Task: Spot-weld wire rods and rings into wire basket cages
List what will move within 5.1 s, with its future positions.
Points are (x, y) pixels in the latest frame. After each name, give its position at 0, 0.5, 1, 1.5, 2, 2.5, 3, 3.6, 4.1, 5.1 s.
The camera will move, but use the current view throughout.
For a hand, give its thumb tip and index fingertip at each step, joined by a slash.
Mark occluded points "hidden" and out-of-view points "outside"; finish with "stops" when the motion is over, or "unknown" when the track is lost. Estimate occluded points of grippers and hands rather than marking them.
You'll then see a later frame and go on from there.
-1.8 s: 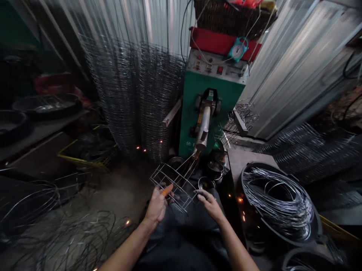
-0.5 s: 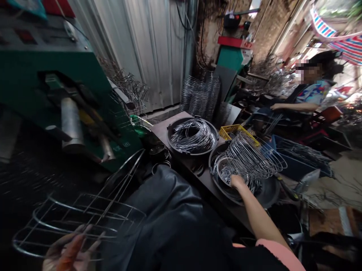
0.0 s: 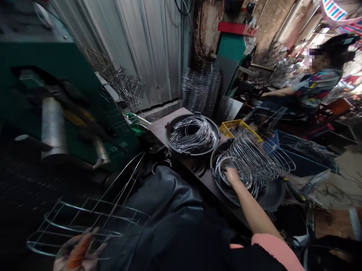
wire basket with hoop handle: hidden (91, 222) (101, 215) (87, 227) (88, 234) (91, 240) (93, 230) (90, 218) (93, 213) (87, 218)
small wire hook piece: hidden hidden (209, 160) (113, 175) (107, 180) (103, 185) (105, 176) (98, 167) (99, 168) hidden
right hand: (225, 172)/(225, 170) (228, 174)/(228, 172) (207, 161)/(207, 163) (112, 175)/(118, 180) (106, 180)/(114, 183) (102, 184)/(111, 188) (103, 174)/(111, 178) (96, 165)/(104, 168) (100, 168)/(104, 170) (111, 198)/(114, 202)

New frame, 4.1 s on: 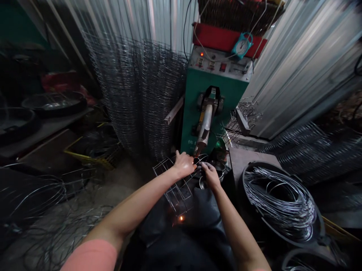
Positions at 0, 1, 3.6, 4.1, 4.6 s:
left hand: (197, 165)/(192, 163) (194, 166)/(189, 157) unknown
right hand: (201, 165)/(198, 166) (193, 193)/(189, 196) unknown

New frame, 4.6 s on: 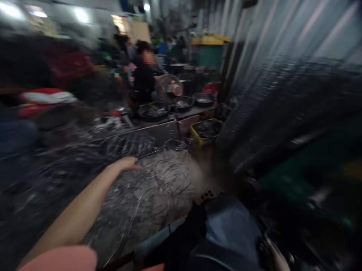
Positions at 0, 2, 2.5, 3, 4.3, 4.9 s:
curved wire basket cage: hidden hidden hidden outside (283, 266) outside

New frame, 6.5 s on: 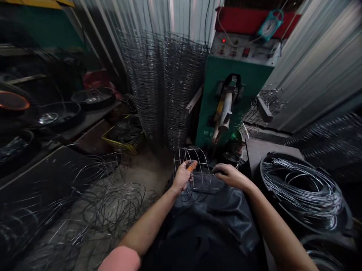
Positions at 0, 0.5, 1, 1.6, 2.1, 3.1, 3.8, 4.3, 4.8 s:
curved wire basket cage: (192, 172) (190, 176) (196, 168) (203, 158) (205, 156) (204, 157) (202, 156) (205, 150) (204, 150)
curved wire hoop rod: (208, 173) (211, 167) (224, 167) (223, 158) (224, 156) (223, 154) (218, 151) (222, 148) (222, 144)
left hand: (197, 162)/(195, 163) (194, 166)/(191, 170) (199, 154)/(196, 158) (207, 146)/(204, 149) (208, 144)/(204, 148) (208, 143)/(205, 145) (209, 142)/(206, 145) (207, 140)/(204, 143) (207, 139)/(204, 141)
right hand: (217, 174)/(211, 174) (226, 164)/(221, 164) (240, 152)/(236, 150) (230, 150)/(226, 149) (231, 148)/(228, 148) (232, 146)/(229, 147) (219, 150)/(217, 148) (224, 149)/(221, 149) (230, 146)/(228, 146)

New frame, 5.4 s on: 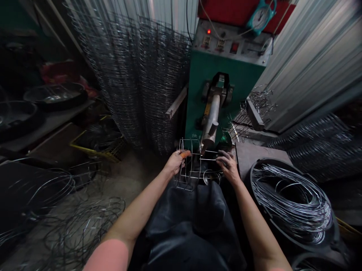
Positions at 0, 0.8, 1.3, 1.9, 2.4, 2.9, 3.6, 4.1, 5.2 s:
curved wire basket cage: (188, 165) (189, 162) (188, 163) (185, 177) (172, 175) (180, 219) (193, 200) (191, 190) (191, 173)
curved wire hoop rod: (209, 157) (210, 154) (210, 154) (208, 165) (200, 167) (233, 177) (232, 181) (224, 173) (210, 168)
left hand: (191, 152)/(187, 154) (193, 148)/(189, 149) (194, 148)/(189, 150) (187, 162)/(184, 163) (170, 166)/(167, 166) (163, 187)/(160, 194) (175, 178)/(188, 184) (195, 188)/(186, 173) (192, 165)/(185, 159)
right hand: (218, 160)/(215, 161) (218, 156)/(216, 157) (218, 156)/(216, 158) (216, 168)/(214, 169) (214, 170)/(212, 164) (214, 207)/(211, 194) (219, 242)/(209, 232) (212, 193)/(206, 193) (211, 162)/(211, 163)

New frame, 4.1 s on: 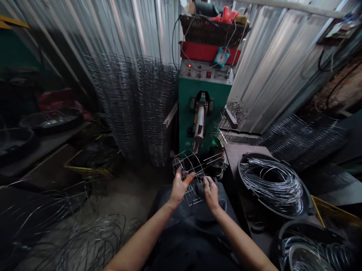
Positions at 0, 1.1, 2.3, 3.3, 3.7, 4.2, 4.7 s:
curved wire basket cage: (189, 178) (188, 167) (190, 167) (189, 163) stops
curved wire hoop rod: (213, 160) (203, 161) (204, 158) (202, 154) stops
left hand: (192, 174)/(184, 166) (188, 160)/(182, 157) (190, 155)/(184, 156) (189, 154)/(182, 153) (188, 152)/(181, 151) stops
right hand: (206, 178)/(202, 180) (203, 156)/(203, 158) (202, 153)/(203, 151) (202, 154)/(205, 156) (201, 151)/(204, 154) stops

